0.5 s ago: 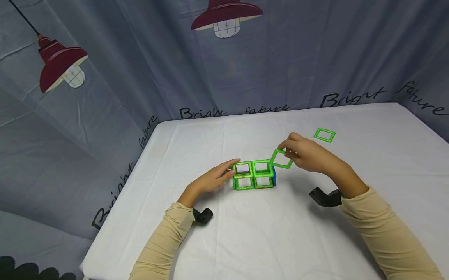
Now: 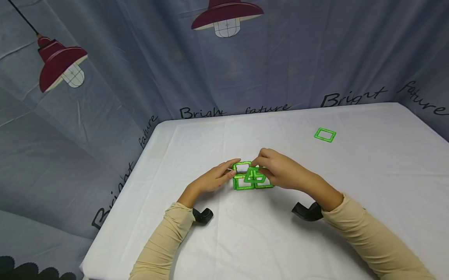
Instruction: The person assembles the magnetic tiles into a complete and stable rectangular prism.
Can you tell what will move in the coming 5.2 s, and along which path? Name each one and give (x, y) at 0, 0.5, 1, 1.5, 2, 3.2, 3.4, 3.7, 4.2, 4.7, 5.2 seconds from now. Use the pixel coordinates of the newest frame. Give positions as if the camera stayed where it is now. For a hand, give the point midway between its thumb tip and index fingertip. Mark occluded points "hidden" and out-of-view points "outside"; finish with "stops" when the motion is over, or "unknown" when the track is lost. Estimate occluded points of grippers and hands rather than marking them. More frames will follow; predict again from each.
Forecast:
green square magnetic tile: (255, 175) (245, 182) stops
right hand: (262, 170) (251, 178) (250, 184) (251, 184) (249, 183) (253, 179) (255, 179) (255, 178) (256, 179) (268, 164) (294, 141)

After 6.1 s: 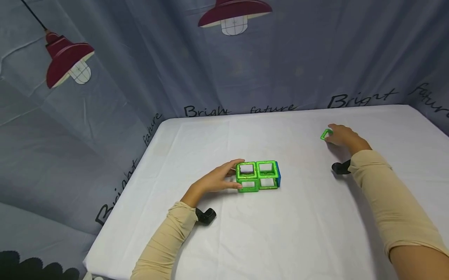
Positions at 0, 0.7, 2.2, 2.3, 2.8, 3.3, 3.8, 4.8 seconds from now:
green square magnetic tile: (328, 135) (320, 142) (309, 161) (308, 163) (300, 174) (287, 182) (278, 180) (270, 188)
right hand: (335, 133) (324, 138) (310, 153) (309, 155) (304, 167) (296, 174) (288, 176) (280, 180)

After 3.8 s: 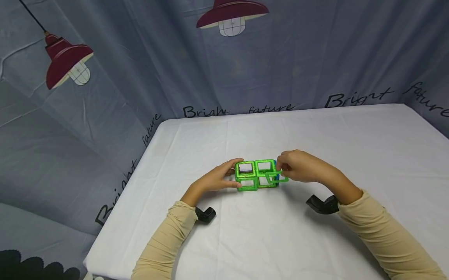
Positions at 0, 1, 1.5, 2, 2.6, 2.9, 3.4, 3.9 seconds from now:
green square magnetic tile: (276, 177) (269, 185) (269, 184) (268, 183) (268, 183) (268, 183) (268, 183) hidden
right hand: (286, 174) (279, 178) (280, 178) (280, 178) (280, 176) (279, 176) (274, 171) unknown

